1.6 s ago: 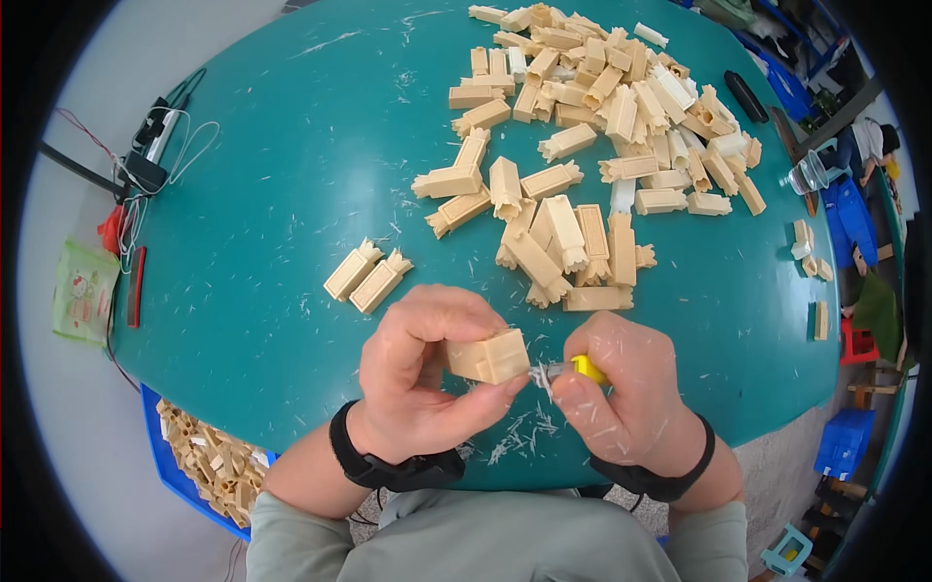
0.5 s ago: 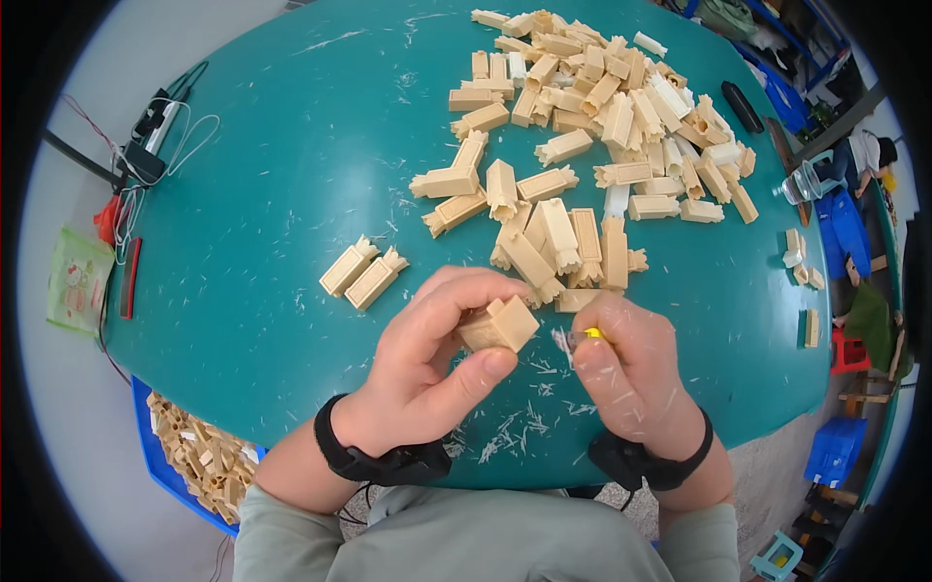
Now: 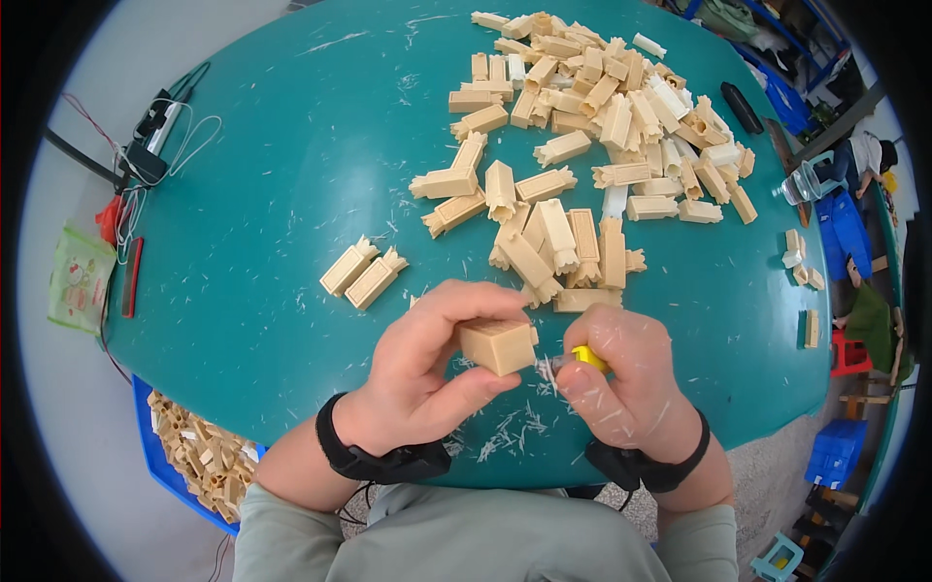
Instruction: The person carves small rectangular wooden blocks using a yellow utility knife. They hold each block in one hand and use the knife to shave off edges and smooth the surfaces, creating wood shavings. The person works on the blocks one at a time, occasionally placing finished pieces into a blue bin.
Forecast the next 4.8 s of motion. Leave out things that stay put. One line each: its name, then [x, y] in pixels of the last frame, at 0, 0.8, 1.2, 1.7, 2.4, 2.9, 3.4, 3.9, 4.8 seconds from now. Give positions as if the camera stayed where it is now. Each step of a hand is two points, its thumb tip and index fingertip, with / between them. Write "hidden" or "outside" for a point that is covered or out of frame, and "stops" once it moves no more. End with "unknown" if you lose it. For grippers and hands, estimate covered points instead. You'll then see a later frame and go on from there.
yellow utility knife: [585, 356] [604, 307] [590, 331] [578, 340] [596, 335] [606, 342] [606, 347] [577, 353] [568, 359]
tan rectangular block: [497, 345] [518, 406] [497, 334] [501, 334] [495, 300] [530, 352] [494, 320] [524, 291] [516, 289]
left hand: [526, 389]/[504, 311] [510, 438]/[515, 368] [507, 362]/[497, 316] [502, 348]/[497, 329] [480, 299]/[459, 251] [511, 364]/[526, 283] [503, 345]/[480, 289] [497, 348]/[485, 334] [497, 352]/[483, 345]
right hand: [542, 379]/[574, 358] [558, 318]/[594, 321] [555, 335]/[580, 345] [536, 343]/[574, 350] [540, 344]/[560, 321] [549, 352]/[564, 333] [547, 364]/[573, 343] [535, 369]/[563, 356] [522, 370]/[561, 358]

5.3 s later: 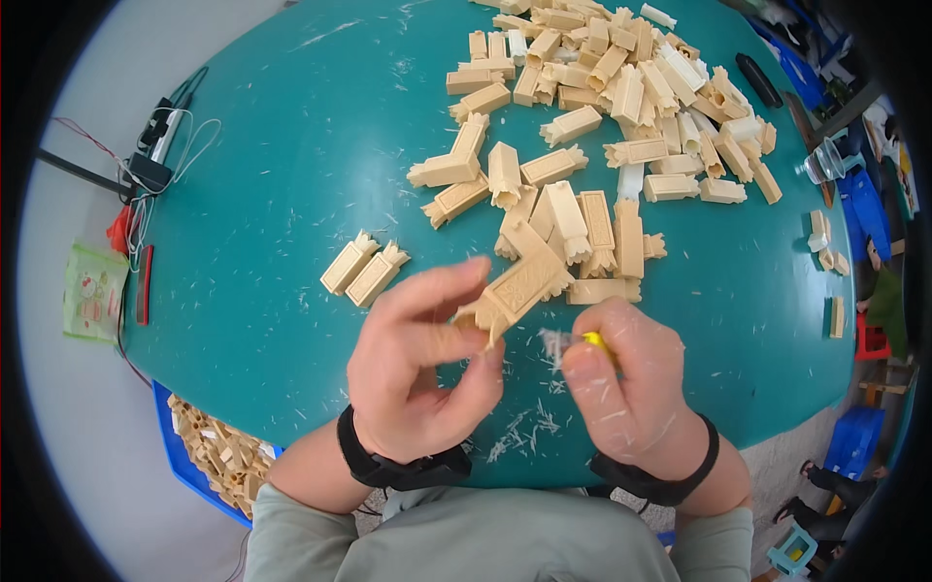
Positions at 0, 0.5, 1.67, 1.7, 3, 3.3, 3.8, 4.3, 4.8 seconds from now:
yellow utility knife: [593, 342] [610, 281] [622, 345] [626, 343] [577, 362] [584, 356] [640, 316] [605, 351] [582, 358]
tan rectangular block: [515, 294] hidden [366, 331] stops
tan rectangular block: [524, 239] [524, 239] [533, 322] [540, 316] [526, 287] [524, 290] [554, 326] [498, 335] [476, 342]
left hand: [495, 340]/[478, 328] [450, 295]/[459, 267] [509, 359]/[497, 302] [505, 356]/[497, 301] [505, 362]/[488, 346] [505, 364]/[487, 349] [518, 383]/[498, 361] [526, 371]/[520, 304] [503, 367]/[464, 313]
right hand: [552, 351]/[582, 344] [600, 291]/[604, 305] [540, 362]/[574, 310] [544, 357]/[582, 301] [529, 376]/[568, 356] [532, 372]/[570, 351] [585, 316]/[599, 295] [550, 370]/[568, 324] [539, 373]/[570, 360]

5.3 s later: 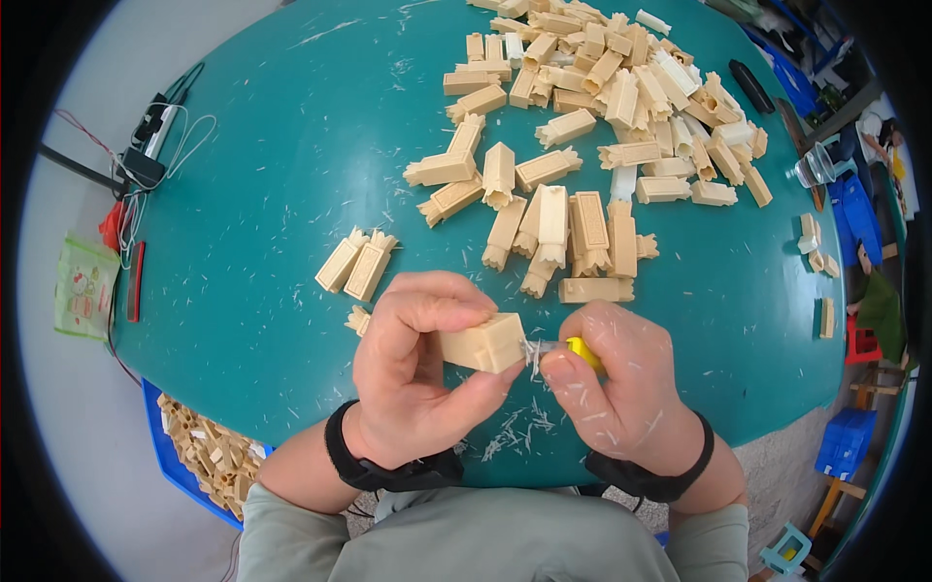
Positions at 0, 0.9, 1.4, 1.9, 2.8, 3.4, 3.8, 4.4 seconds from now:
yellow utility knife: [580, 351] [594, 328] [585, 361] [617, 300] [589, 336] [622, 323] [595, 333] [589, 299]
tan rectangular block: [484, 343] [466, 367] [490, 349] [508, 397] [505, 333] [510, 335] [509, 327] [373, 331]
left hand: [507, 371]/[478, 316] [530, 391]/[490, 321] [521, 381]/[494, 320] [523, 424]/[511, 358] [507, 353]/[492, 326] [517, 359]/[501, 319] [521, 349]/[508, 306] [498, 307]/[495, 294]
right hand: [534, 360]/[573, 353] [560, 346]/[581, 340] [530, 385]/[572, 360] [567, 308]/[604, 317] [540, 340]/[582, 349] [567, 328]/[571, 306] [568, 334]/[569, 308] [561, 301]/[562, 254]

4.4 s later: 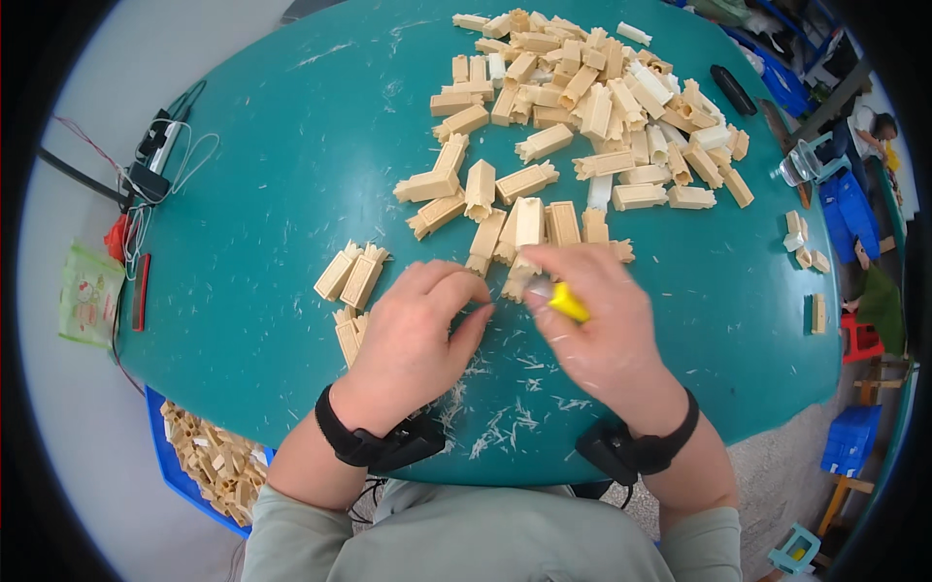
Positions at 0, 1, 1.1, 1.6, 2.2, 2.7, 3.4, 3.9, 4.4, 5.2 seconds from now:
yellow utility knife: [565, 301] [589, 344] [573, 351] [560, 351] [565, 336] [571, 302] [568, 337] [561, 343] stops
cream rectangular block: [530, 228] [496, 307] [479, 322] [472, 335] [476, 349] [492, 333] [480, 339] [472, 329] [471, 336] [470, 346]
left hand: [482, 312]/[478, 299] [488, 350]/[478, 262] [488, 354]/[482, 270] [497, 370]/[473, 303] [497, 385]/[482, 330] [492, 367]/[504, 292] [495, 356]/[478, 327] [490, 371]/[482, 296] unknown
right hand: [540, 304]/[539, 261] [524, 353]/[528, 306] [515, 361]/[519, 315] [521, 375]/[543, 347] [514, 355]/[559, 338] [549, 311]/[577, 325] [519, 341]/[567, 345] [541, 314]/[572, 332] [505, 360]/[549, 353] [509, 352]/[560, 351]

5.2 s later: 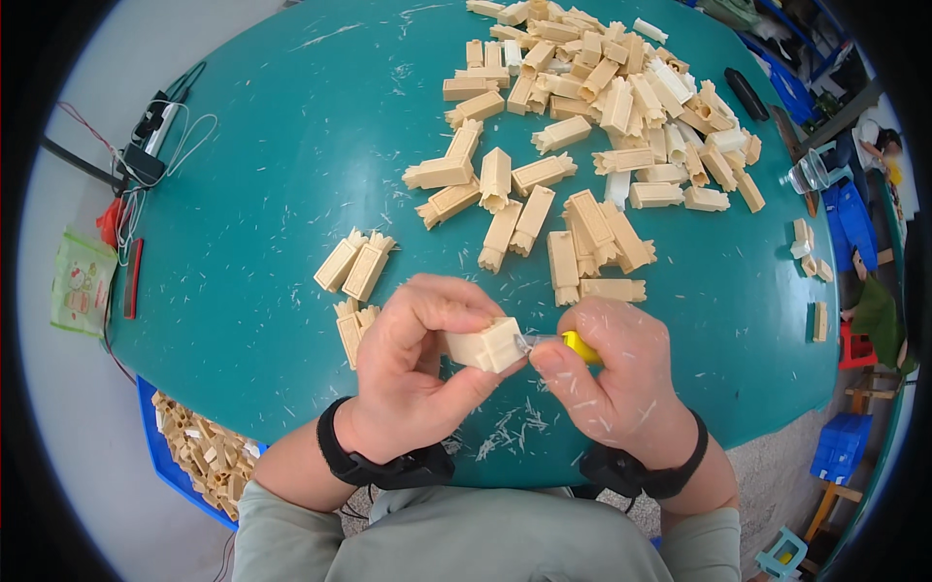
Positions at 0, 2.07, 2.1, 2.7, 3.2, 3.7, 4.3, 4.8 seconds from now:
yellow utility knife: [578, 346] [612, 348] [614, 344] [621, 351] [591, 361] [572, 360] [575, 349] [621, 294]
cream rectangular block: [485, 346] [513, 313] [515, 312] [528, 314] [516, 297] [528, 284] [528, 301] [436, 309]
left hand: [501, 371]/[484, 328] [491, 342]/[475, 297] [490, 343]/[476, 301] [491, 351]/[485, 317] [488, 352]/[473, 339] [495, 359]/[488, 342] [492, 348]/[478, 335] [442, 299]/[447, 276]
right hand: [526, 353]/[577, 352] [534, 361]/[569, 309] [537, 360]/[572, 305] [549, 352]/[584, 304] [539, 382]/[577, 337] [524, 372]/[561, 352] [530, 360]/[565, 338] [568, 291]/[599, 276]

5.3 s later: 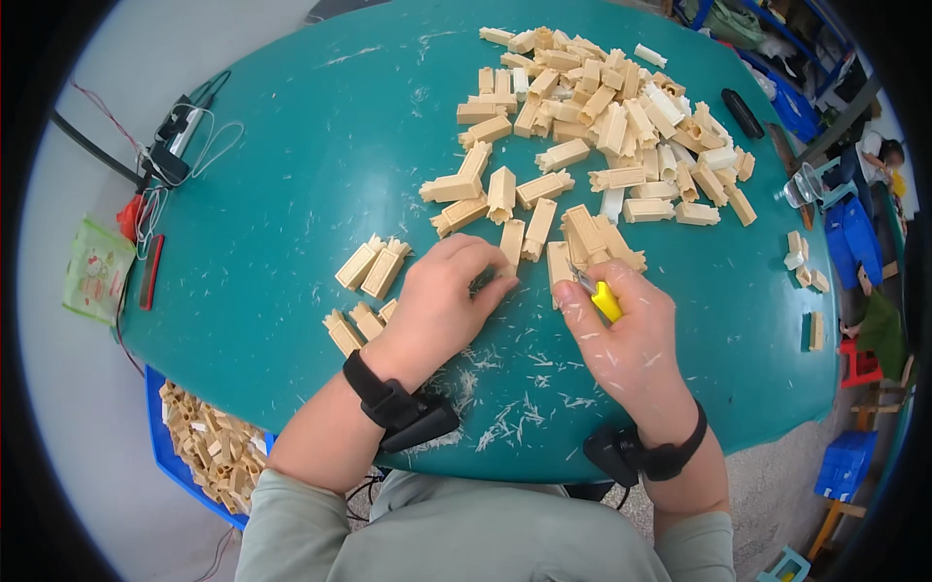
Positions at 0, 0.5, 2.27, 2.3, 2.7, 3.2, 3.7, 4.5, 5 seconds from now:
yellow utility knife: [603, 300] [605, 300] [565, 346] [565, 345] [575, 345] [567, 348] [566, 349] [589, 320] [573, 342]
tan rectangular block: [511, 247] [510, 260] [474, 317] [474, 317] [474, 319] [479, 326] [477, 326] [488, 341] [480, 333]
left hand: [501, 290]/[509, 254] [479, 285]/[491, 250] [511, 355]/[472, 304] [514, 360]/[475, 310] [505, 356]/[471, 305] [510, 362]/[481, 312] [507, 361]/[478, 310] [523, 399]/[504, 335] [511, 375]/[493, 321]
right hand: [563, 294]/[586, 286] [561, 294]/[585, 281] [525, 350]/[557, 348] [526, 350]/[558, 347] [534, 352]/[566, 349] [524, 356]/[562, 350] [523, 360]/[560, 354] [549, 328]/[581, 334] [530, 357]/[566, 345]

